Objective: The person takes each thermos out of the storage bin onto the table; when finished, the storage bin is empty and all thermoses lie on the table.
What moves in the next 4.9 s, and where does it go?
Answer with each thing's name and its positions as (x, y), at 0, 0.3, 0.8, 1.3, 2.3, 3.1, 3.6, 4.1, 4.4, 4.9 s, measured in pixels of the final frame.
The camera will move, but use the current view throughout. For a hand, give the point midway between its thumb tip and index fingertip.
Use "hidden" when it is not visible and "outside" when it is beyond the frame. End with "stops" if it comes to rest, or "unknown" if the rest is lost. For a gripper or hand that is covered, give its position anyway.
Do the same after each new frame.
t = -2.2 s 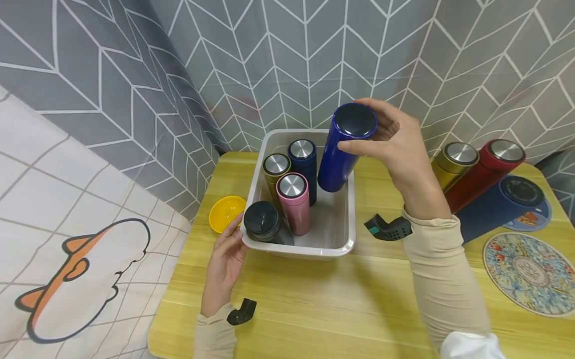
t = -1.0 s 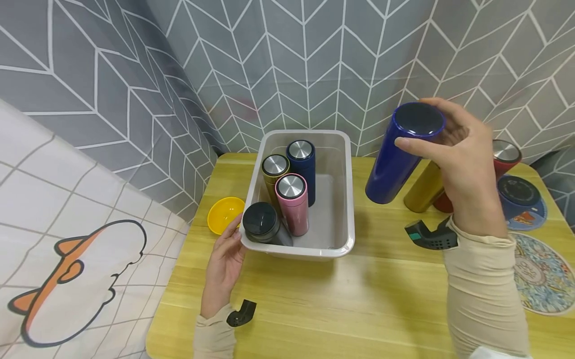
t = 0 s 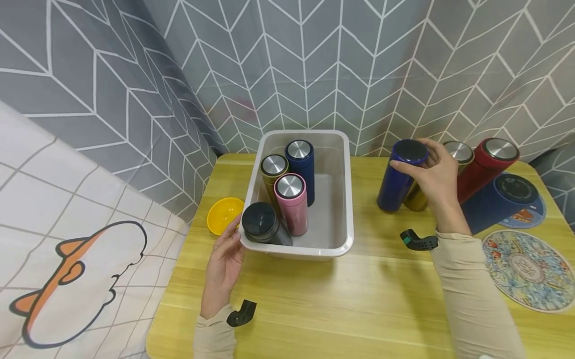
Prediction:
right hand: (403, 151) (399, 152) (399, 152) (400, 152) (399, 153) (309, 215) (276, 226) (258, 224) (253, 226) (251, 227)

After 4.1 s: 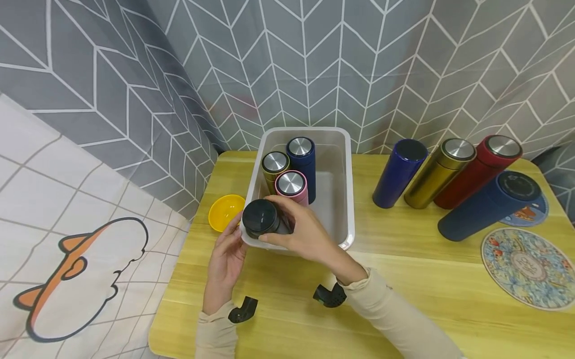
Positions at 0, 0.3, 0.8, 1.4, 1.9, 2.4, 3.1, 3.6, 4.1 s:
black thermos: (266, 221) (265, 221) (264, 222) (267, 222) (272, 220) (277, 215) (299, 209) (332, 206) (384, 204)
right hand: (259, 221) (254, 222) (252, 224) (255, 225) (261, 222) (266, 217) (288, 210) (326, 204) (389, 195)

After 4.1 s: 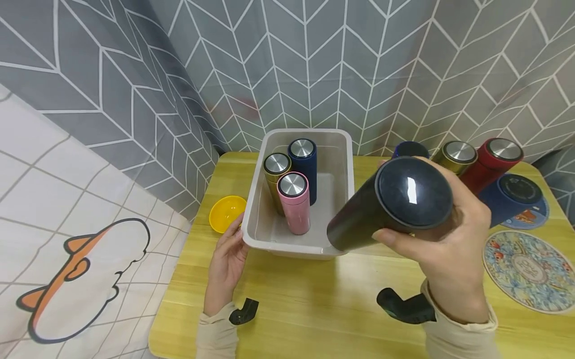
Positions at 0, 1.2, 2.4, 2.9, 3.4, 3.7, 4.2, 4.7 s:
black thermos: (386, 206) (436, 204) (445, 206) stops
right hand: (391, 198) (441, 187) (458, 189) (465, 185) (469, 183) (467, 178) (419, 171) (352, 177)

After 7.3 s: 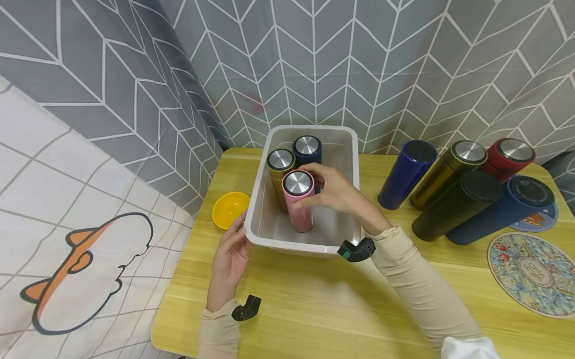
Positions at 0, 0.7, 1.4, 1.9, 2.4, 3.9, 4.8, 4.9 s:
pink thermos: (299, 200) (301, 201) (305, 199) (315, 192) (330, 182) (409, 185) (401, 204) (401, 204)
right hand: (294, 189) (295, 189) (299, 186) (308, 179) (326, 169) (416, 166) (404, 184) (404, 184)

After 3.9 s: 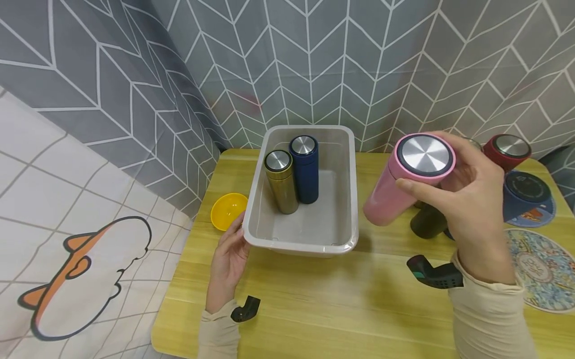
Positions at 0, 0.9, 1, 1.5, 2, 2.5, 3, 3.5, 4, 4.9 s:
pink thermos: (406, 179) (399, 199) (399, 198) (401, 199) (400, 201) (402, 202) (403, 202) (403, 202) (411, 193) (411, 193)
right hand: (412, 161) (401, 180) (401, 180) (403, 182) (404, 183) (410, 184) (410, 185) (413, 184) (423, 181) (357, 158)

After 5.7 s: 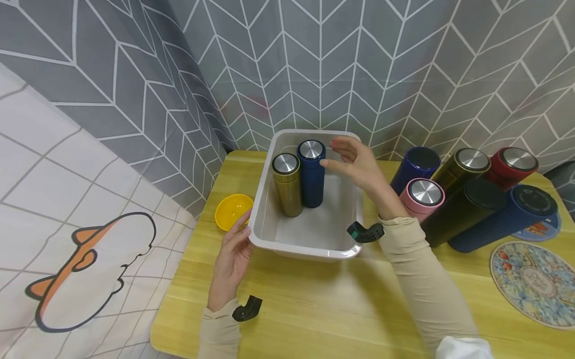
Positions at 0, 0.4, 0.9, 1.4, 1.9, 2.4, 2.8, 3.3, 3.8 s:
navy thermos with silver lid: (312, 174) (312, 174) (312, 173) (313, 174) (313, 174) (316, 176) (318, 176) (321, 175) (328, 172)
right hand: (326, 150) (316, 152) (306, 152) (306, 155) (305, 157) (308, 159) (310, 157) (312, 155) (320, 153)

